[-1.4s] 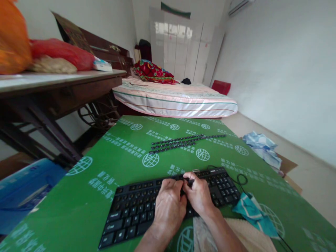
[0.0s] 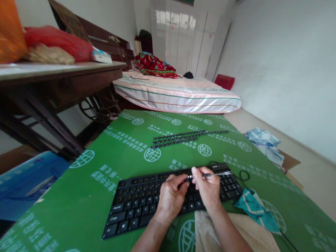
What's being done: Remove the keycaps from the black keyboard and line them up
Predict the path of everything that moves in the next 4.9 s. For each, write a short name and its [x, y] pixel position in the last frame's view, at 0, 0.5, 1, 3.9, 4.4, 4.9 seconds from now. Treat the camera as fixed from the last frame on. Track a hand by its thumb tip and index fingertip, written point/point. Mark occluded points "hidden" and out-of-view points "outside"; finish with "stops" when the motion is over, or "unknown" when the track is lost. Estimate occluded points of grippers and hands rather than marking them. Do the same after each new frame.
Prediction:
keycap puller with black handle and wire loops: [205, 176] [203, 181] [193, 187] [202, 136] [202, 135] [204, 134]
small black keycap: [187, 180] [184, 176] [182, 176] [198, 137] stops
left hand: [186, 183]/[191, 179] [185, 180]/[186, 173] [184, 180]/[185, 172] unknown
right hand: [194, 169]/[194, 180] [195, 173]/[190, 172] [187, 182]/[181, 174] [198, 141]/[197, 138] [199, 141]/[198, 138] [199, 137]/[200, 137]

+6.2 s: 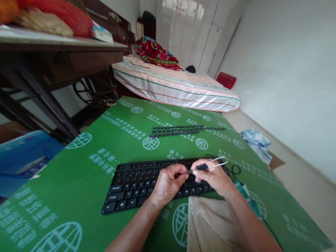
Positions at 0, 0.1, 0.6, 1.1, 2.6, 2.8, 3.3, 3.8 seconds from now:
keycap puller with black handle and wire loops: [203, 167] [203, 168] [204, 162] [199, 164] [199, 168] [202, 167] [204, 167] [202, 178]
left hand: [187, 175]/[188, 177] [187, 175]/[188, 178] [183, 172]/[186, 174] [179, 170]/[183, 169] [186, 173]/[190, 173] [187, 172]/[190, 171] [186, 171]/[190, 167] [188, 169]/[187, 165]
right hand: [192, 172]/[192, 171] [192, 171]/[191, 172] [194, 163]/[198, 165] [191, 166]/[194, 168] [194, 167]/[195, 170] [194, 165]/[197, 169] [195, 163]/[199, 169] [198, 168]/[190, 162]

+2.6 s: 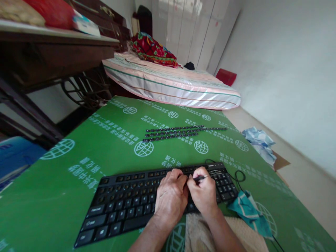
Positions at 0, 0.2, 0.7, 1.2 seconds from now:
keycap puller with black handle and wire loops: [199, 179] [202, 178] [204, 180] [203, 193]
left hand: [184, 184]/[188, 184] [185, 184]/[188, 182] [183, 183]/[188, 178] [186, 181]/[185, 176]
right hand: [192, 177]/[194, 181] [192, 175]/[196, 181] [194, 175]/[198, 181] [198, 180]/[188, 173]

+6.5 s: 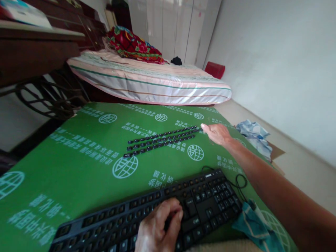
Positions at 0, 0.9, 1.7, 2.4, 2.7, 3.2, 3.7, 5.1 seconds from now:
keycap puller with black handle and wire loops: [204, 129] [210, 205] [216, 205] [221, 215] [220, 215] [221, 221] [222, 221] [222, 213]
right hand: [202, 127]/[205, 137] [198, 213]/[197, 214] [206, 212]/[206, 210] [212, 221]/[213, 222] [215, 223]/[211, 221] [216, 228]/[213, 228] [218, 228]/[214, 232] [218, 222]/[215, 220]

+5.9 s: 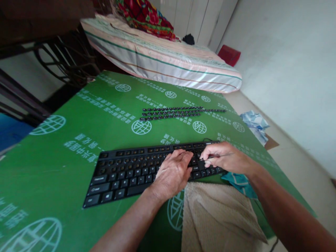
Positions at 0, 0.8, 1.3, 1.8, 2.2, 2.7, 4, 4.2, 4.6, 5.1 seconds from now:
keycap puller with black handle and wire loops: [211, 157] [204, 154] [203, 156] [203, 156] [206, 160] [208, 160] [211, 157] [209, 159] stops
left hand: [189, 169]/[194, 155] [189, 168]/[194, 157] [189, 168]/[193, 157] [188, 169]/[193, 155] [189, 169]/[194, 155] [191, 163]/[195, 157] [192, 166]/[196, 154] [191, 167]/[196, 157] [190, 166]/[195, 163] [189, 165]/[193, 158]
right hand: [209, 163]/[205, 163] [204, 159]/[199, 163] [193, 158]/[197, 161] [195, 156]/[198, 160] [199, 156]/[200, 162] [199, 156]/[201, 163] [205, 152]/[206, 159] [203, 154]/[205, 162] [200, 155]/[203, 162] [199, 154]/[200, 161]

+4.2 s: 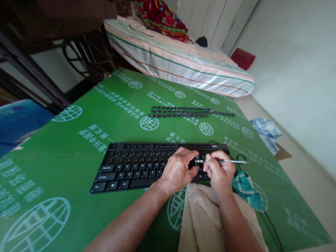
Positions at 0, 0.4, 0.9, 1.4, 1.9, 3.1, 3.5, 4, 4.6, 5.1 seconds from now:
keycap puller with black handle and wire loops: [214, 161] [214, 159] [213, 159] [215, 158] [228, 157] [221, 157] [214, 158] [213, 155] [228, 155] [206, 149]
wide black keycap: [193, 162] [193, 162] [191, 161] [192, 159] [189, 149] [185, 144] [185, 144] [186, 145] [185, 146] [190, 151]
left hand: [194, 167]/[201, 157] [193, 166]/[199, 163] [193, 165]/[197, 158] [194, 164]/[196, 156] [192, 154]/[187, 146] [189, 149]/[184, 142] [190, 149]/[184, 143] [190, 150]/[185, 143] [192, 151]/[188, 147] [189, 149]/[191, 156]
right hand: [209, 155]/[210, 163] [206, 156]/[207, 164] [205, 155]/[205, 162] [206, 154]/[207, 164] [223, 151]/[221, 158] [209, 153]/[208, 158] [204, 154]/[204, 159] [206, 152]/[201, 149] [219, 150]/[212, 147] [195, 148]/[190, 146]

